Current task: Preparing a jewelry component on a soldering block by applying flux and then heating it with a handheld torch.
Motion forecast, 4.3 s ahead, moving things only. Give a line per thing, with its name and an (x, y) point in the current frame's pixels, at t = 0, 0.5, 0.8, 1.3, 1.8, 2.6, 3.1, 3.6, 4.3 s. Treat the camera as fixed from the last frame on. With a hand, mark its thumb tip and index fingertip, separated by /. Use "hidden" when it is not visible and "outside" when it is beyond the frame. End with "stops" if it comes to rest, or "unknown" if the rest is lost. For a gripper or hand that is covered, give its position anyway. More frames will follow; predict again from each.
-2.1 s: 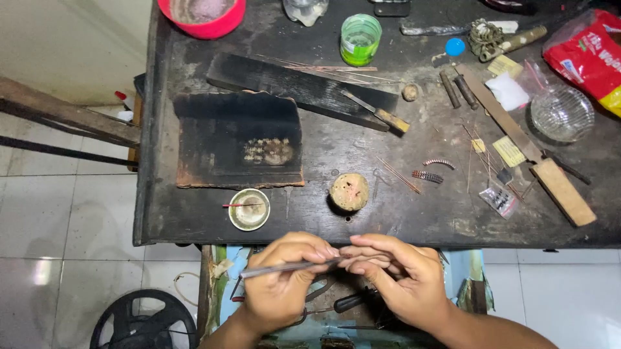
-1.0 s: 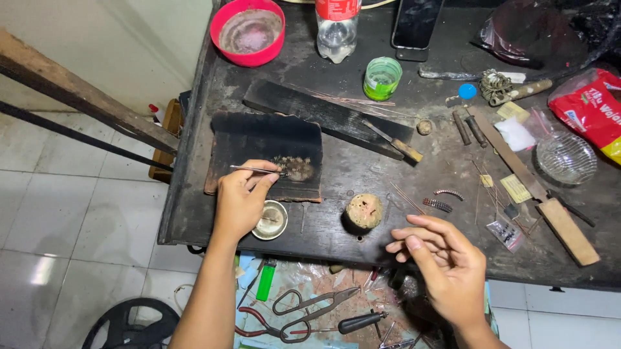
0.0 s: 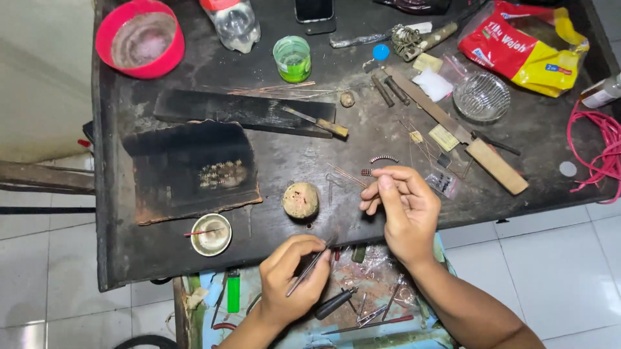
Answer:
metal tweezers: (307, 271) (318, 256) (299, 276) (203, 217) (203, 213) (206, 210) (193, 257) (316, 266) (319, 261)
left hand: (327, 251)/(321, 249) (329, 243)/(324, 241) (317, 254)/(308, 256) (209, 199)/(206, 204) (212, 197)/(208, 201) (211, 195)/(208, 200) (205, 221)/(200, 224) (327, 252)/(323, 252) (330, 248)/(324, 247)

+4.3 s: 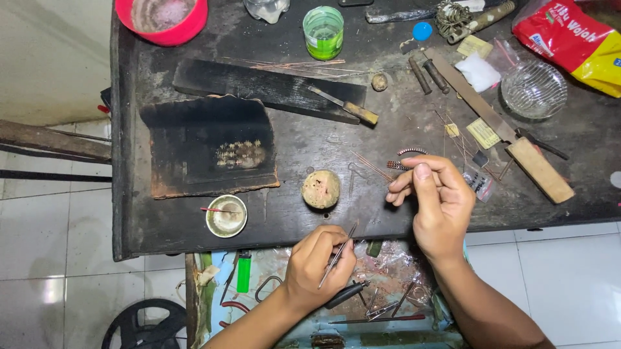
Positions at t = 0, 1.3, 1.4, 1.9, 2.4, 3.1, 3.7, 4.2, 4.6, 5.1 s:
metal tweezers: (338, 255) (229, 194) (228, 194) (226, 192) (224, 196) (223, 197) (304, 307) (317, 316) stops
clear plastic bottle with red label: (266, 8) (266, 8) (266, 8) (266, 8) (266, 8) (266, 8) (266, 8) (266, 8) (266, 8) (72, 59)
left hand: (350, 243)/(344, 242) (232, 177)/(230, 182) (232, 177)/(230, 182) (223, 178)/(220, 185) (215, 180)/(216, 190) (218, 179)/(216, 189) (281, 326)/(319, 302) (237, 243)/(193, 189) (230, 242)/(211, 209) (125, 278)/(201, 154)
right hand: (420, 167)/(405, 163) (425, 168)/(410, 168) (423, 169)/(409, 168) (391, 176)/(381, 173) (369, 180)/(362, 181) (370, 180)/(361, 181) (469, 165)/(454, 166) (428, 150)/(440, 130) outside (16, 99)/outside

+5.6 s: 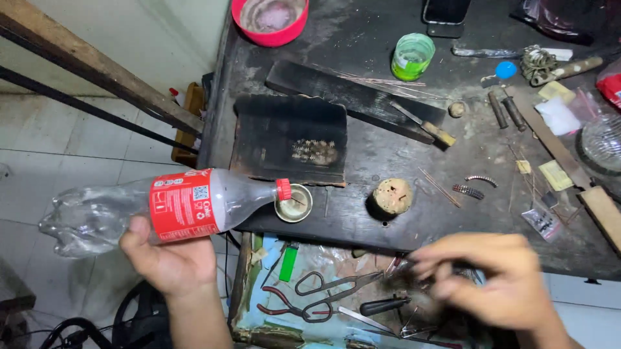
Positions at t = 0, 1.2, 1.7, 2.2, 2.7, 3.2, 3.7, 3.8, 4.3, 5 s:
clear plastic bottle with red label: (165, 208) (180, 194) (188, 203) (194, 214) (196, 215) (194, 216) (183, 217) (185, 216) (182, 202) (205, 185)
left hand: (140, 219)/(137, 189) (203, 185)/(157, 180) (212, 199)/(154, 193) (219, 211)/(158, 196) (213, 226)/(149, 213) (214, 224)/(160, 200) (191, 220)/(148, 207) (186, 218)/(138, 203) (143, 209)/(156, 187) (181, 269)/(218, 229)
right hand: (430, 287)/(418, 257) (509, 231)/(506, 236) (508, 230)/(505, 236) (509, 229)/(507, 235) (507, 228)/(505, 233) (507, 228)/(505, 233) (511, 229)/(508, 234) (511, 231)/(508, 235) (320, 316)/(313, 282) (183, 220)/(206, 128)

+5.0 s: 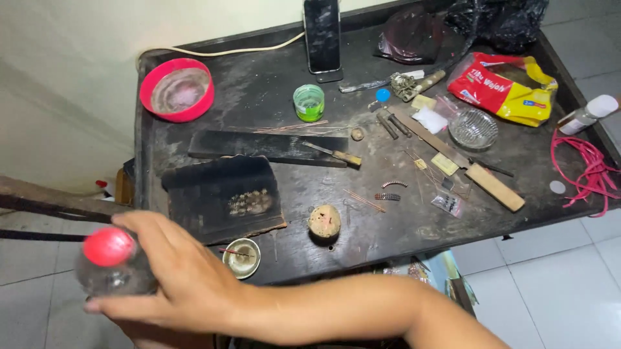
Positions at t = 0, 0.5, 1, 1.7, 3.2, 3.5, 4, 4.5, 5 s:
clear plastic bottle with red label: (116, 267) (214, 48) (240, 52) stops
red-handled pliers: outside outside outside outside outside outside (264, 316) (130, 288) (178, 272)
thin red applicator stick: (235, 252) (235, 252) (235, 252) (235, 252) (235, 252) (235, 252) (235, 252) (253, 252) (270, 253)
left hand: outside/(161, 308) (216, 259)/(210, 246) (230, 264)/(206, 235) (257, 272)/(223, 231) (186, 254)/(183, 249) (207, 262)/(210, 262) (297, 325)/(294, 319) (134, 274)/(153, 268) (175, 259)/(198, 260)
right hand: (99, 306)/(114, 216) (187, 45)/(201, 1) unknown

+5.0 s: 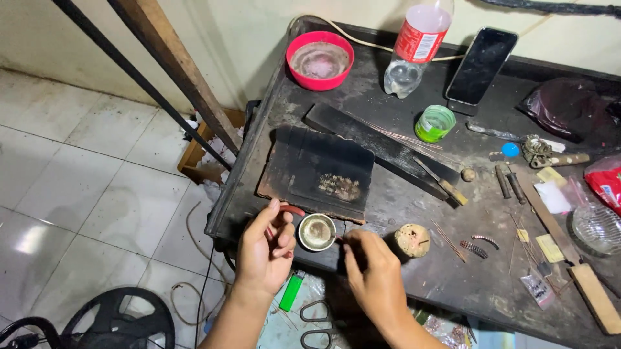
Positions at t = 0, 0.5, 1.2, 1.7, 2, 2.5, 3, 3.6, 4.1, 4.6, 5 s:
small round metal bowl: (316, 233) (316, 233) (314, 233) (335, 268) (369, 291) stops
red-handled pliers: (281, 214) (304, 255) (292, 224) (319, 247) (357, 269) (371, 270) (375, 276) stops
left hand: (275, 202)/(292, 213) (319, 254)/(313, 263) (299, 221)/(300, 219) (324, 248)/(325, 246) (358, 273)/(361, 272) (371, 276)/(376, 272) (376, 281)/(382, 276) (379, 284)/(384, 279) (379, 281)/(384, 277) (372, 277)/(375, 272) (373, 280)/(380, 273)
right hand: (343, 247)/(345, 238) (332, 276)/(340, 298) (304, 248)/(330, 216) (321, 281)/(344, 241) (353, 300)/(379, 265) (365, 290)/(389, 261) (363, 294)/(387, 262) (362, 295)/(388, 264) (365, 293)/(388, 263) stops

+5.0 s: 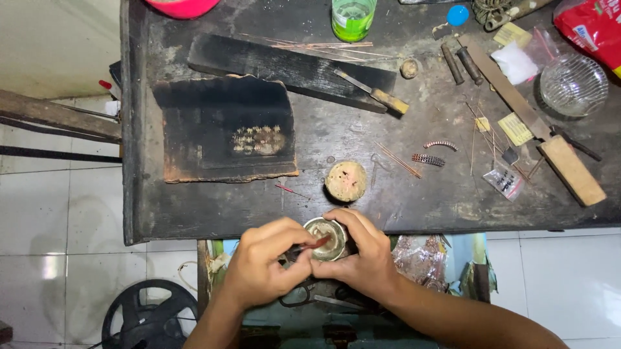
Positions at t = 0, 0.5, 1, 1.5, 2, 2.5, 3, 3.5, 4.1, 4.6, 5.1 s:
red-handled pliers: (300, 249) (301, 248) (295, 248) (296, 248) (295, 247) (297, 248) (289, 241) (288, 247) (286, 237) (289, 247) (285, 237)
left hand: (306, 248)/(312, 237) (309, 246)/(314, 240) (299, 247)/(305, 239) (304, 250)/(311, 244) (306, 251)/(315, 244) (308, 251)/(313, 247) (301, 244)/(308, 235) (301, 245)/(308, 240) (297, 239)/(303, 233) (296, 241)/(304, 237) (291, 241)/(304, 238)

